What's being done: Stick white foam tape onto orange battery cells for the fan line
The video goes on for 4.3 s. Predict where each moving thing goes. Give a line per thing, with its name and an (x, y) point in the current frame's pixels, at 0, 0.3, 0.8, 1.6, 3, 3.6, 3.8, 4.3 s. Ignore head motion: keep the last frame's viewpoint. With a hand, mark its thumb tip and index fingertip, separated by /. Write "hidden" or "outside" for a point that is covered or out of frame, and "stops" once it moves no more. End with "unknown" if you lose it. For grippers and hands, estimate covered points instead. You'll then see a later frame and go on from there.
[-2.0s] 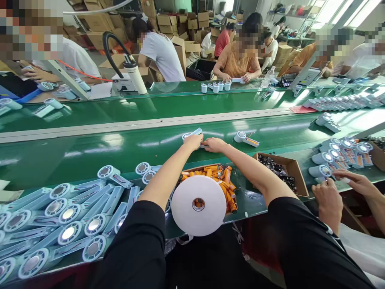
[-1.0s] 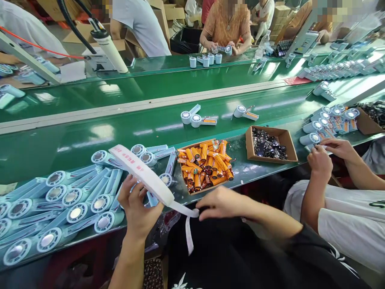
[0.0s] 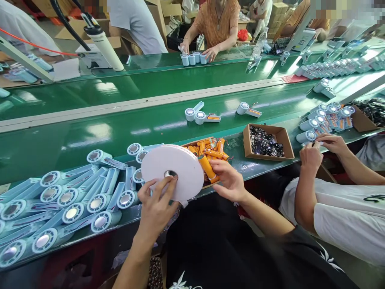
white foam tape roll: (172, 173) (166, 167) (191, 161) stops
orange battery cell: (207, 168) (217, 156) (273, 128) (209, 107) (215, 96) (233, 142) (234, 155) (268, 108)
light blue fan housing: (194, 112) (194, 112) (194, 112) (187, 120) (194, 119) (204, 118) stops
left hand: (172, 192)/(178, 176) (182, 189)/(181, 173) (197, 175)/(196, 155) (182, 127)/(184, 126) (196, 117)/(198, 114) (208, 162)/(210, 162) (217, 174)/(211, 175) (207, 139)/(200, 145)
right hand: (212, 183)/(212, 168) (211, 167)/(208, 156) (275, 128)/(280, 116) (205, 107)/(212, 100) (213, 95)/(224, 90) (236, 147)/(242, 135) (238, 158)/(239, 146) (265, 111)/(266, 100)

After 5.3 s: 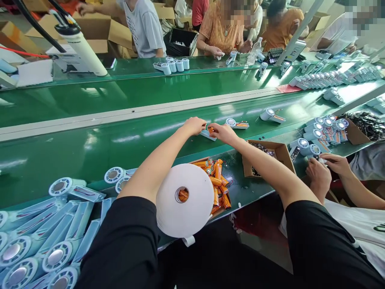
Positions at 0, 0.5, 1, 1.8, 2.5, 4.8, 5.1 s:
white foam tape roll: (184, 199) (184, 199) (184, 199) (184, 199) (184, 199) hidden (145, 218)
orange battery cell: (212, 129) (207, 129) (216, 129) (221, 127) (226, 129) (255, 125) (255, 125)
orange battery cell: hidden hidden hidden hidden hidden (178, 211) (191, 225)
light blue fan housing: (205, 133) (204, 130) (212, 130) (216, 126) (221, 127) (247, 125) (247, 125)
left hand: (204, 128)/(203, 129) (206, 126)/(206, 127) (200, 136)/(204, 127) (209, 132)/(215, 126) (213, 130)/(220, 126) unknown
right hand: (210, 134)/(207, 128) (208, 137)/(208, 133) (227, 130)/(224, 124) (229, 130)/(225, 126) (231, 122)/(228, 118) (189, 202)/(184, 196) (206, 205)/(200, 185)

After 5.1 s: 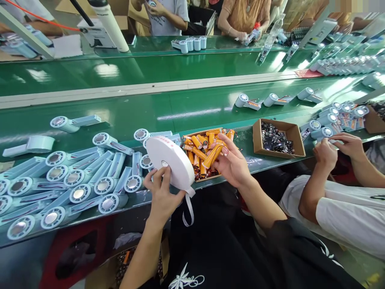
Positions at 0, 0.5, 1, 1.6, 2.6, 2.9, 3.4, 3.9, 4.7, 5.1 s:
white foam tape roll: (170, 162) (173, 163) (171, 162) (204, 159) (203, 152) (203, 152) (203, 152) (203, 152) (183, 157) (186, 160)
orange battery cell: (212, 156) (222, 159) (213, 161) (271, 117) (250, 107) (210, 100) (202, 111) (233, 106) stops
orange battery cell: hidden hidden hidden hidden hidden hidden hidden hidden (229, 146) (237, 143)
light blue fan housing: (150, 136) (150, 136) (150, 136) (150, 136) (192, 107) (197, 112) (197, 109) (226, 103) stops
left hand: (181, 183)/(170, 165) (180, 182)/(178, 166) (175, 182)/(181, 166) (215, 191)/(209, 161) (194, 116)/(191, 116) (195, 112)/(195, 114) (199, 108)/(198, 110) (209, 138)/(213, 125) (188, 179)/(185, 162) (190, 180)/(189, 163)
right hand: (223, 148)/(218, 137) (218, 166)/(208, 150) (207, 169)/(203, 155) (273, 115)/(280, 102) (243, 115)/(247, 100) (207, 107)/(206, 98) (200, 119)/(199, 115) (228, 119)/(223, 116) (233, 144)/(227, 144) (243, 141)/(238, 145)

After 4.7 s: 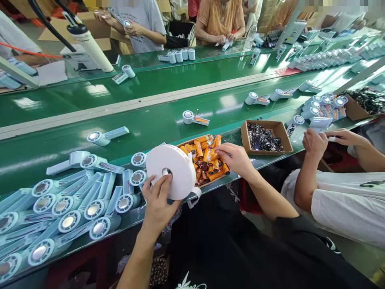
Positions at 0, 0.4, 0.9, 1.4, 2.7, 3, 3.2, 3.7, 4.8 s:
white foam tape roll: (170, 171) (173, 173) (186, 176) (195, 185) (192, 160) (192, 160) (192, 160) (192, 160) (188, 158)
orange battery cell: (215, 154) (221, 151) (229, 168) hidden (250, 142) (255, 151) (237, 116) (178, 116) (196, 111)
light blue fan housing: (106, 136) (106, 136) (106, 136) (106, 136) (106, 136) (126, 128) (149, 122) (169, 123) (190, 114)
left hand: (178, 192)/(171, 176) (181, 192)/(176, 176) (196, 199)/(188, 180) (201, 212)/(195, 187) (169, 147)/(167, 140) (142, 130)/(142, 131) (158, 131)/(161, 129) (171, 120)/(173, 120) (185, 162)/(193, 145)
right hand: (218, 151)/(213, 152) (226, 149)/(223, 153) (233, 172)/(227, 162) unknown

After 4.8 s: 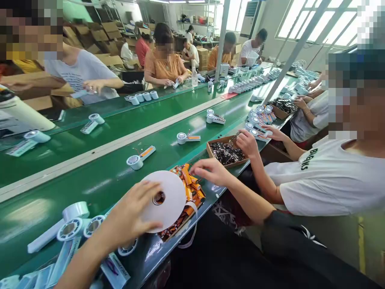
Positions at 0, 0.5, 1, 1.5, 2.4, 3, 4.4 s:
white foam tape roll: (159, 200) (111, 210) (107, 227) (132, 219) (132, 216) (148, 212) (164, 207)
orange battery cell: hidden hidden hidden (180, 176) (173, 191) (192, 179) (160, 149)
light blue fan housing: (61, 225) (61, 225) (61, 225) (61, 225) (61, 225) (61, 225) (148, 166)
left hand: (157, 206)/(162, 184) (136, 238)/(113, 221) (137, 243)/(111, 229) (148, 237)/(132, 223) (145, 236)/(138, 218) (184, 231)/(164, 209) (144, 174)/(151, 169)
right hand: (189, 168)/(186, 171) (188, 283)/(187, 281) (182, 180)/(179, 173) (182, 171)/(178, 164) (172, 197)/(166, 182) (185, 177)/(189, 168) (159, 154)/(158, 144)

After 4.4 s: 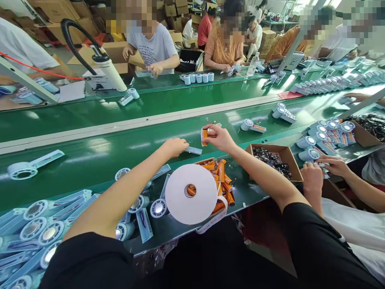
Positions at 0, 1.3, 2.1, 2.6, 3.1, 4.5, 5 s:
white foam tape roll: (191, 193) (191, 193) (145, 196) (144, 203) (126, 202) (198, 200) (198, 200)
orange battery cell: (205, 136) hidden (200, 157) stops
orange battery cell: hidden hidden hidden hidden (200, 181) (254, 163) (184, 143)
light blue fan housing: (187, 149) (183, 150) (195, 164) stops
light blue fan housing: (156, 174) (156, 174) (156, 174) (156, 174) (156, 174) (153, 172) (175, 150)
left hand: (179, 153)/(186, 150) (192, 143)/(192, 138) (159, 218)/(150, 210) (143, 228)/(145, 218) (148, 227)/(127, 212) (150, 179)/(151, 177) (174, 148)/(175, 148)

